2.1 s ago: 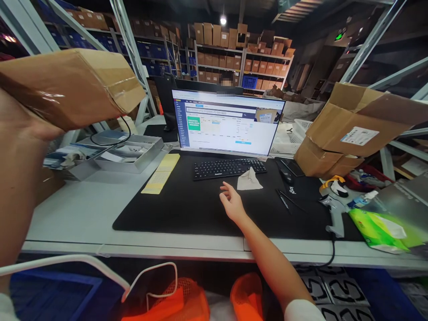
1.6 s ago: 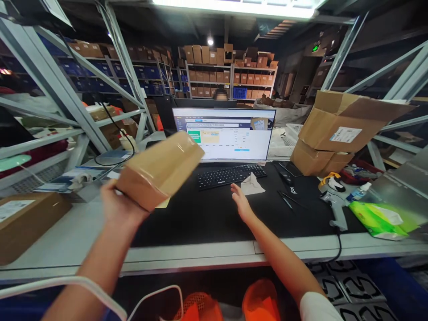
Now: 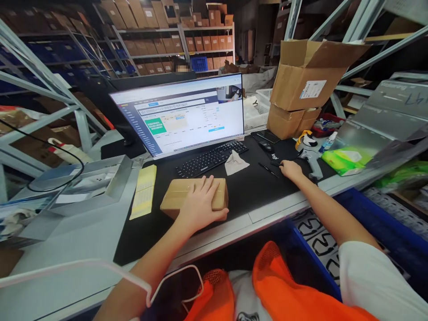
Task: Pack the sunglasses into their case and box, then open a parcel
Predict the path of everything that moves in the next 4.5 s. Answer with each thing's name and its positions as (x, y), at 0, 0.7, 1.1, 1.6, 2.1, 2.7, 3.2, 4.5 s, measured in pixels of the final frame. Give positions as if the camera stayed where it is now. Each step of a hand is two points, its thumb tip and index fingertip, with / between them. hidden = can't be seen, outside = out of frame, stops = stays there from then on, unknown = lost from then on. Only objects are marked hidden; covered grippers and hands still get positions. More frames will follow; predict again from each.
small taped cardboard parcel: (193, 198) (192, 199) (193, 199) (189, 202) (189, 200) (161, 218) (150, 219) (164, 210)
black utility knife: (276, 164) (277, 171) (256, 174) (216, 214) (210, 211) (254, 172) (181, 186) (173, 206)
left hand: (226, 210)/(219, 182) (223, 210)/(218, 186) (221, 200)/(218, 186) (206, 219)/(200, 203) (210, 218)/(199, 206) (144, 243)/(133, 231) (128, 233)/(95, 226) (193, 221)/(180, 213)
right hand: (281, 167)/(281, 165) (282, 168)/(281, 173) (266, 181)/(268, 182) (248, 213)/(240, 207) (236, 213)/(229, 206) (257, 181)/(256, 179) (189, 181)/(189, 191) (220, 202)/(217, 200)

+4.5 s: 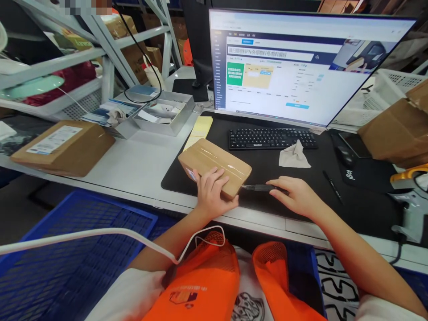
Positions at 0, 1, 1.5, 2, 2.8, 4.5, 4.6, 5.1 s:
small taped cardboard parcel: (215, 168) (215, 168) (215, 168) (215, 172) (231, 170) (235, 172) stops
black utility knife: (259, 187) (257, 191) (264, 176) (253, 183) (217, 168) hidden (348, 179) (357, 189)
left hand: (235, 193)/(229, 180) (235, 193)/(229, 180) (235, 193)/(229, 181) (195, 169)/(183, 145) (222, 185)/(224, 179) (231, 162)/(239, 145) (230, 165)/(243, 147) (229, 166)/(247, 150)
right hand: (270, 191)/(264, 187) (268, 192)/(263, 187) (273, 181)/(269, 177) (260, 181)/(249, 180) (242, 174)/(235, 167) unknown

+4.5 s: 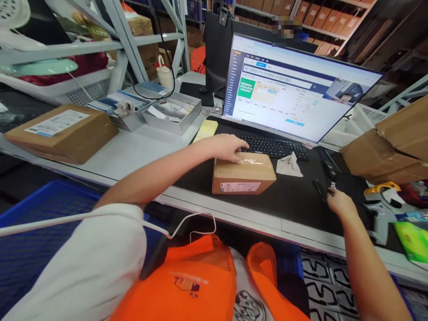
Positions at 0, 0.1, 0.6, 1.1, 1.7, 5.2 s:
small taped cardboard parcel: (242, 173) (243, 175) (241, 175) (243, 173) (244, 168) (261, 168)
black utility knife: hidden (333, 188) (335, 197) stops
left hand: (240, 163)/(247, 149) (239, 166)/(250, 151) (238, 167)/(254, 155) (242, 163)/(253, 160) (239, 137)/(241, 141) (281, 165)/(285, 130)

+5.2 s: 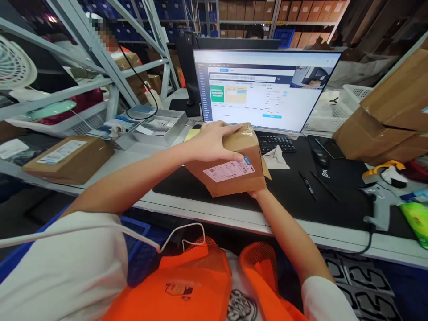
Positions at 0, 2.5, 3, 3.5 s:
small taped cardboard parcel: (227, 164) hidden (227, 182) (226, 180)
right hand: (243, 158)/(238, 152) (228, 153)/(236, 156) unknown

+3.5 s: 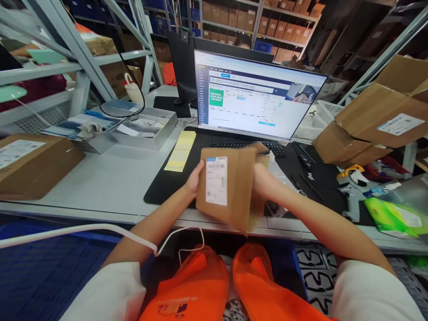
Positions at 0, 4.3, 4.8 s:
small taped cardboard parcel: (231, 187) (101, 165) (103, 165)
left hand: (203, 161)/(217, 166) (131, 192)/(55, 198) unknown

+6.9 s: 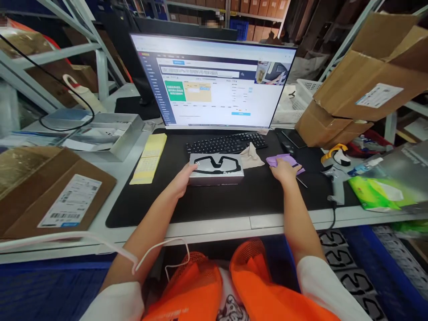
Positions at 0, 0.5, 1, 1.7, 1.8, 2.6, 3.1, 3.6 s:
purple plastic pouch: (284, 163) (279, 127) (238, 131) (224, 115) (221, 108) (175, 101) (154, 91) (201, 107)
left hand: (198, 163)/(200, 161) (228, 152)/(219, 120) (230, 142)/(207, 110) (156, 103)/(169, 108) (155, 103)/(175, 107) (179, 111)/(189, 110) (175, 113)/(174, 105) (196, 124)/(198, 120)
right hand: (272, 166)/(276, 160) (310, 122)/(295, 120) (258, 129)/(242, 133) (288, 115)/(271, 115) (283, 116)/(269, 113) (223, 144)/(222, 141) (221, 150)/(229, 157) (225, 164)/(226, 150)

